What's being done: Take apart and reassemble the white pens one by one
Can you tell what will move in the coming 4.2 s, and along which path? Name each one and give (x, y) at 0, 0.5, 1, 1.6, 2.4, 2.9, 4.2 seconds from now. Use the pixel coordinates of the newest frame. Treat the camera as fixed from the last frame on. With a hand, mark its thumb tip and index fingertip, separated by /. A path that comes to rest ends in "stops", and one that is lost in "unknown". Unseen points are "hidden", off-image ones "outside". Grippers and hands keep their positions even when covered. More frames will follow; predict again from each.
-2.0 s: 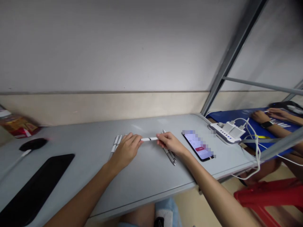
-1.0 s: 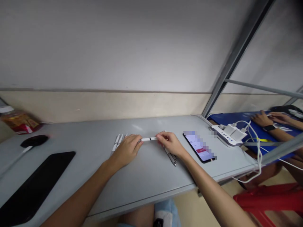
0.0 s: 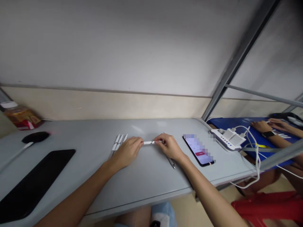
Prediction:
white pen with grey grip: (149, 143) (149, 141) (151, 136) (148, 141) (152, 138) (152, 138) (173, 136)
left hand: (143, 143)/(143, 148) (142, 143)/(142, 148) (139, 140)/(145, 139) (143, 143)/(144, 147) (140, 137)/(140, 137) (141, 138)/(140, 140) (136, 136)/(136, 137)
right hand: (156, 142)/(154, 142) (157, 143)/(155, 142) (164, 137)/(159, 135) (155, 143)/(151, 140) (159, 137)/(155, 139) (160, 137)/(158, 142) (176, 124)/(171, 124)

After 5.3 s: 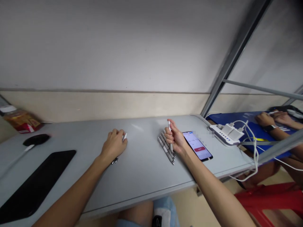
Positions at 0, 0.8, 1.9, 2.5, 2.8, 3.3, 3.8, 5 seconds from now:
white pen with grey grip: (170, 136) (168, 136) (161, 152) (164, 154) stops
white pen with grey grip: (124, 138) (124, 138) (124, 138) (132, 141) (146, 143) (147, 138) stops
left hand: (125, 138)/(125, 137) (127, 138)/(123, 136) (126, 139)/(123, 137) (136, 141)/(133, 143) (148, 145)/(148, 146) (141, 141)/(142, 143) (138, 139)/(139, 144) (141, 141)/(141, 146)
right hand: (171, 124)/(169, 122) (169, 124)/(168, 123) (157, 142)/(157, 136) (157, 137)/(155, 132) (152, 143)/(152, 144) (157, 138)/(159, 147) (155, 138)/(153, 137) (158, 140)/(154, 139)

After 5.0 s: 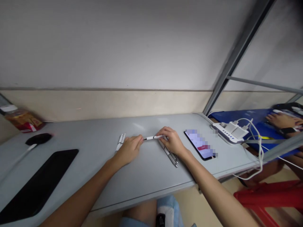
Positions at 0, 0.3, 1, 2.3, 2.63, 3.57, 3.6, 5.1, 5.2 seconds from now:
white pen with grey grip: (150, 138) (151, 135) (149, 138) (150, 139) (148, 139) (176, 132) stops
left hand: (144, 140)/(143, 145) (141, 139)/(146, 137) (144, 141)/(144, 143) (143, 141)/(145, 142) (141, 140)/(142, 145) (130, 133)/(133, 131) (130, 133)/(133, 131) (129, 138)/(129, 134) (129, 138)/(130, 134)
right hand: (161, 139)/(156, 138) (165, 135)/(160, 134) (157, 136)/(154, 137) (158, 137)/(158, 143) (157, 139)/(157, 146) (177, 122)/(177, 118) (177, 122)/(177, 117) (175, 122)/(174, 115) (175, 122)/(174, 115)

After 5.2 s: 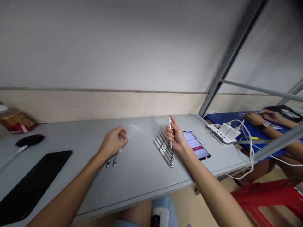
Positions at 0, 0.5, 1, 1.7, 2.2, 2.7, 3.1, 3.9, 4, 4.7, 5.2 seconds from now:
white pen with grey grip: (171, 133) (170, 132) (171, 134) (170, 134) (163, 138) (158, 149) (160, 156) stops
white pen with grey grip: (116, 158) (116, 158) (116, 158) (116, 158) (116, 158) (116, 158) (116, 158) (124, 142) (126, 138) (139, 113) (133, 117)
left hand: (125, 139)/(126, 135) (128, 139)/(126, 135) (127, 138)/(125, 133) (125, 137)/(124, 133) (125, 134)/(124, 133) (123, 138)/(123, 134) (124, 137)/(119, 137) (133, 139)/(128, 143) (134, 137)/(130, 142) (138, 130)/(139, 130) (134, 135)/(134, 139)
right hand: (171, 123)/(170, 117) (170, 124)/(169, 115) (171, 123)/(170, 117) (170, 123)/(170, 118) (163, 128)/(160, 124) (150, 144)/(152, 138) (150, 150)/(151, 141) (152, 147)/(152, 137) (153, 140)/(153, 134) (147, 123)/(152, 132) (146, 129)/(150, 141)

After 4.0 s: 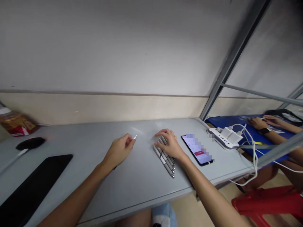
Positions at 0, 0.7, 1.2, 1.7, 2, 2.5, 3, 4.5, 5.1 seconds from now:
white pen with grey grip: (130, 143) (142, 125) (139, 129) (139, 131) (141, 135) (141, 136) (143, 138) (143, 135) (142, 136)
left hand: (136, 140)/(132, 145) (140, 133)/(140, 133) (136, 138)/(135, 143) (137, 141)/(137, 145) (140, 143)/(140, 145) (138, 143)/(139, 146) (143, 145)/(142, 146) (138, 139)/(140, 142) (141, 140)/(141, 139)
right hand: (155, 144)/(155, 137) (150, 126)/(154, 135) (148, 133)/(152, 144) (146, 140)/(142, 137) (146, 142)/(143, 141) (144, 142)/(143, 142) (152, 142)/(147, 142) (148, 140)/(146, 139) (146, 140)/(145, 140)

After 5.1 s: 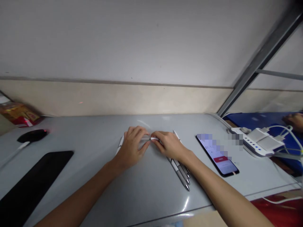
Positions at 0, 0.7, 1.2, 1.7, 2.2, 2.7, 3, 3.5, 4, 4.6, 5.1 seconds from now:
white pen with grey grip: (151, 139) (151, 137) (151, 138) (152, 141) (151, 147) (175, 130) (179, 130) (181, 128) (178, 130) stops
left hand: (148, 139)/(148, 138) (146, 138)/(146, 138) (148, 140)/(148, 138) (146, 143)/(146, 147) (141, 145)/(144, 151) (145, 140)/(148, 137) (137, 135)/(142, 134) (134, 133)/(137, 133) (130, 134)/(133, 130) stops
right hand: (154, 140)/(152, 139) (156, 139)/(154, 138) (155, 140)/(153, 139) (153, 144)/(152, 145) (151, 150)/(153, 155) (175, 116)/(170, 117) (179, 114)/(177, 111) (179, 114)/(179, 110) (178, 115)/(177, 111) stops

